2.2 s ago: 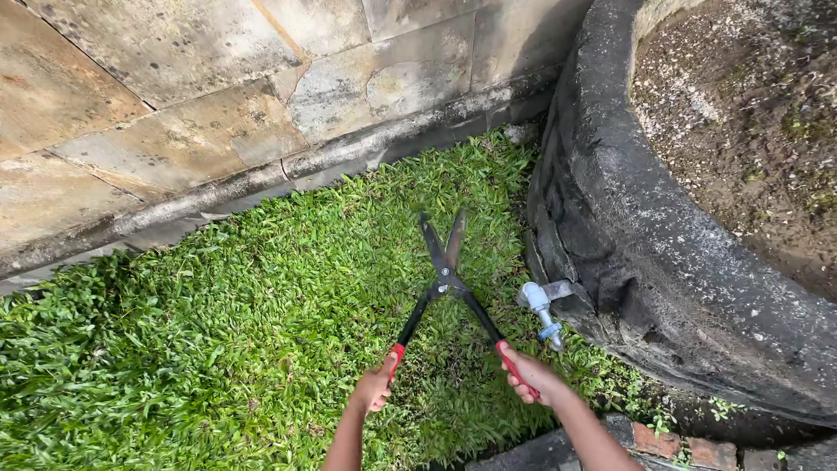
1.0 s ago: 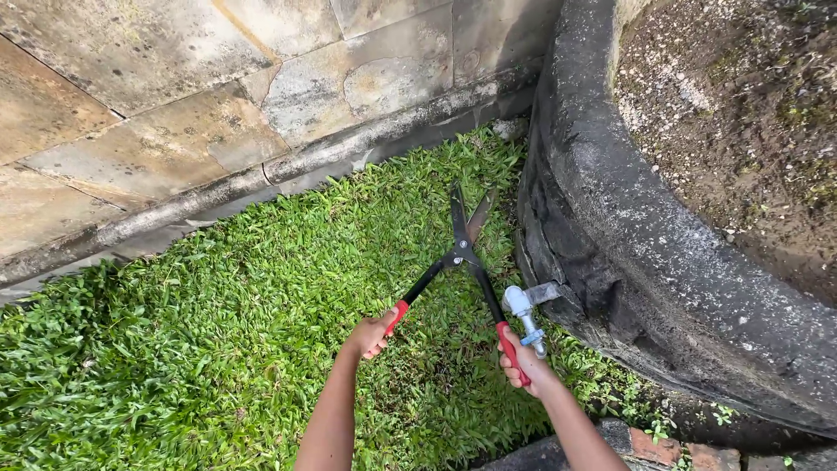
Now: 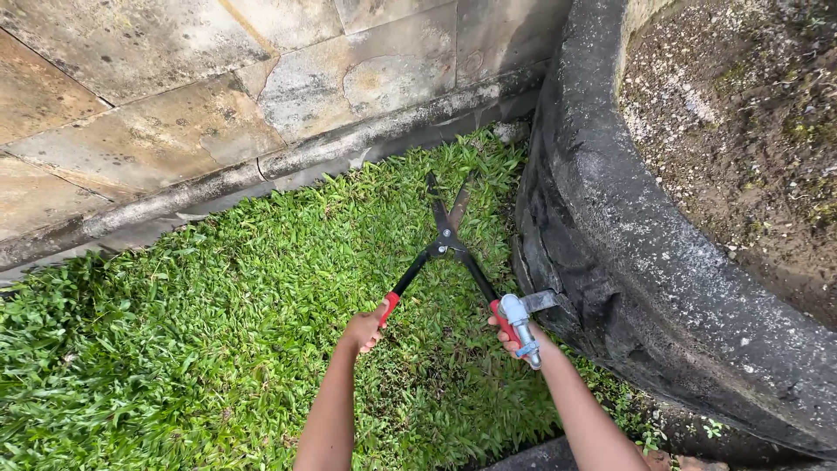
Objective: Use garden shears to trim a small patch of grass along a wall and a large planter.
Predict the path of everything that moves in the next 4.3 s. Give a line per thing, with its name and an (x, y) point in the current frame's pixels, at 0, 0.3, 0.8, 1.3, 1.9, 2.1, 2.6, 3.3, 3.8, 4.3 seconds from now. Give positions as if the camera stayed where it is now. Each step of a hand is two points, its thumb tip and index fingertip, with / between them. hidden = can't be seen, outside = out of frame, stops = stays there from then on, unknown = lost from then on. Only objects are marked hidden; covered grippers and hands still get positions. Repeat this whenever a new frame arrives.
garden shears with red and black handles: (446, 239) (450, 231) (456, 241) (477, 268) (484, 263) (485, 257) (484, 228) (472, 227) (421, 291) (331, 340)
left hand: (388, 301)/(382, 329) (413, 300)/(416, 326) (425, 312)/(424, 337) (409, 331)/(402, 357) (445, 339)/(444, 365) (424, 323)/(419, 347) (448, 296)/(447, 320) (448, 301)/(451, 326) (371, 375)/(375, 400) (304, 443)/outside
right hand: (508, 309)/(490, 322) (481, 302)/(474, 319) (480, 313)/(473, 331) (517, 354)/(507, 371) (507, 347)/(497, 364) (519, 341)/(508, 359) (508, 314)/(498, 319) (506, 310)/(506, 325) (495, 351)/(500, 374) (403, 380)/(419, 400)

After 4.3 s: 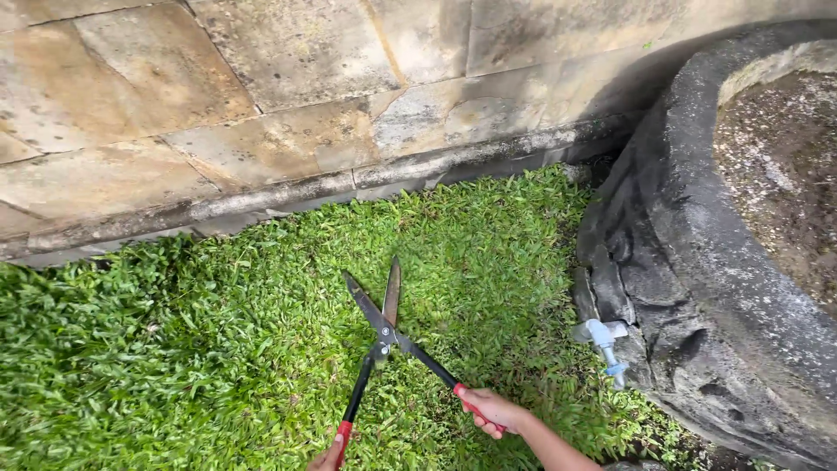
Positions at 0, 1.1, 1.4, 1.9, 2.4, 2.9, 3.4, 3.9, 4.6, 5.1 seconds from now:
garden shears with red and black handles: (386, 338) (348, 320) (364, 324) (342, 300) (352, 341) (337, 323) (329, 320) (321, 317) (335, 312) (322, 297)
left hand: (342, 432)/(344, 465) (368, 403)/(383, 422) (337, 422)/(345, 449) (353, 377)/(368, 399) (318, 434)/(323, 462) (352, 412)/(367, 430) (343, 405)/(356, 429) (291, 402)/(299, 427) (308, 401)/(315, 425) (335, 371)/(350, 389)
right hand: (458, 388)/(469, 410) (402, 363)/(413, 383) (440, 358)/(454, 377) (390, 345)/(399, 367) (432, 363)/(446, 385) (394, 369)/(403, 392) (377, 375)/(387, 398) (391, 349)/(399, 371) (409, 345)/(418, 366) (372, 340)/(381, 363)

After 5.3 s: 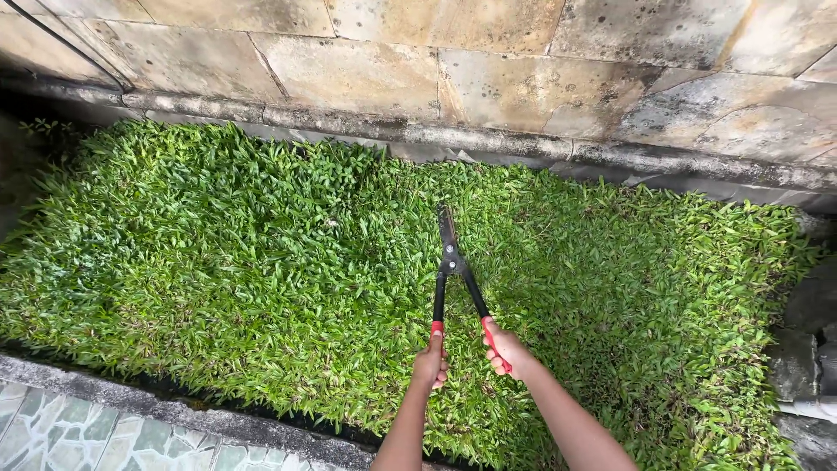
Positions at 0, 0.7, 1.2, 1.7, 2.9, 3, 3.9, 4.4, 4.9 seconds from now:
garden shears with red and black handles: (451, 256) (450, 237) (449, 244) (444, 249) (438, 287) (436, 285) (420, 314) (417, 294) (419, 286)
left hand: (436, 333)/(443, 356) (410, 303)/(410, 329) (407, 312)/(409, 336) (402, 321)/(402, 347) (432, 373)/(442, 397) (426, 370)/(434, 393) (365, 389)/(364, 417) (393, 366)/(399, 393) (401, 366)/(408, 391)
right hand: (488, 318)/(487, 343) (504, 289)/(503, 314) (519, 287)/(523, 311) (518, 292)/(521, 316) (480, 353)/(485, 378) (475, 356)/(482, 384) (480, 384)/(485, 412) (453, 359)/(454, 389) (458, 350)/(459, 376)

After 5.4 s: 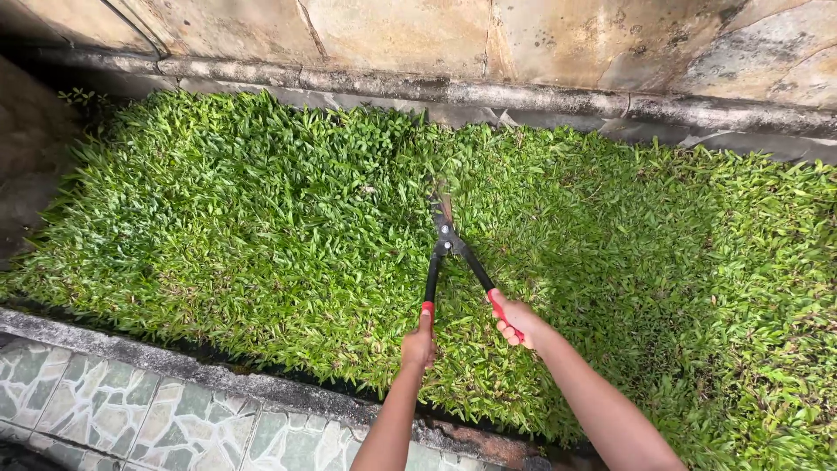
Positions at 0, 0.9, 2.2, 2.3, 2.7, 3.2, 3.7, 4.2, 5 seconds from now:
garden shears with red and black handles: (446, 237) (451, 230) (429, 246) (429, 245) (429, 253) (434, 266) (443, 271) (430, 264) (428, 267)
left hand: (426, 313)/(433, 337) (411, 305)/(415, 329) (423, 327)/(433, 346) (426, 325)/(435, 347) (425, 328)/(432, 357) (430, 336)/(439, 362) (421, 336)/(424, 369) (385, 333)/(382, 362) (384, 340)/(386, 368)
right hand: (492, 293)/(492, 319) (521, 276)/(527, 301) (470, 302)/(475, 326) (470, 302)/(474, 326) (469, 311)/(477, 335) (474, 314)/(482, 340) (467, 328)/(471, 359) (491, 322)/(498, 352) (493, 313)/(504, 342)

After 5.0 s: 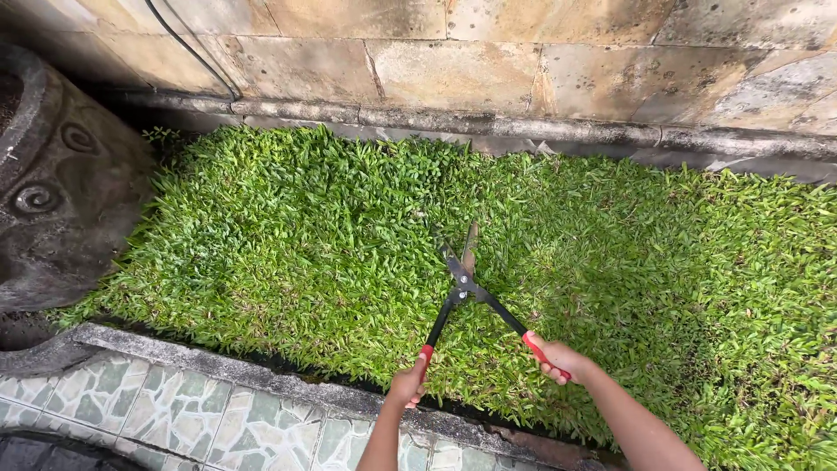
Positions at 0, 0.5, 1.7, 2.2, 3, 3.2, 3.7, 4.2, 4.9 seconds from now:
garden shears with red and black handles: (464, 284) (465, 280) (460, 247) (482, 289) (476, 281) (481, 282) (481, 261) (472, 253) (479, 263)
left hand: (423, 353)/(424, 380) (419, 342)/(420, 369) (450, 315)/(457, 339) (423, 352)/(419, 379) (445, 354)/(442, 384) (464, 357)/(468, 384) (446, 328)/(450, 353) (445, 321)/(450, 348) (452, 347)/(459, 370)
right hand: (529, 330)/(539, 358) (529, 320)/(541, 347) (499, 295)/(501, 320) (555, 341)/(565, 370) (519, 345)/(525, 372) (524, 340)/(527, 367) (540, 312)/(545, 339) (521, 297)/(529, 323) (532, 320)/(542, 345)

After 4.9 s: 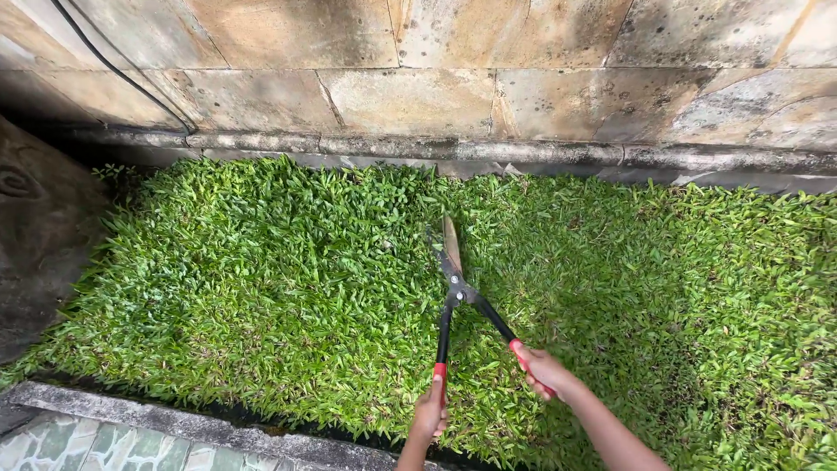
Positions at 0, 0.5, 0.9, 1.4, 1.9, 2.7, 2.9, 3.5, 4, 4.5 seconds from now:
garden shears with red and black handles: (458, 287) (476, 305) (474, 301) (471, 284) (463, 271) (483, 314) (481, 316) (477, 303) (479, 286) (471, 266)
left hand: (436, 376)/(444, 400) (440, 380)/(442, 408) (436, 377)/(438, 403) (460, 360)/(459, 383) (451, 344)/(457, 371) (432, 392)/(431, 420) (427, 388)/(423, 415) (438, 381)/(439, 409) (427, 352)/(428, 381) (445, 341)/(449, 367)
right hand: (515, 343)/(526, 368) (538, 364)/(546, 395) (546, 352)/(555, 383) (518, 343)/(523, 373) (511, 323)/(513, 350) (554, 377)/(561, 408) (549, 380)/(555, 410) (542, 362)/(546, 392) (550, 335)/(557, 363) (531, 316)/(536, 343)

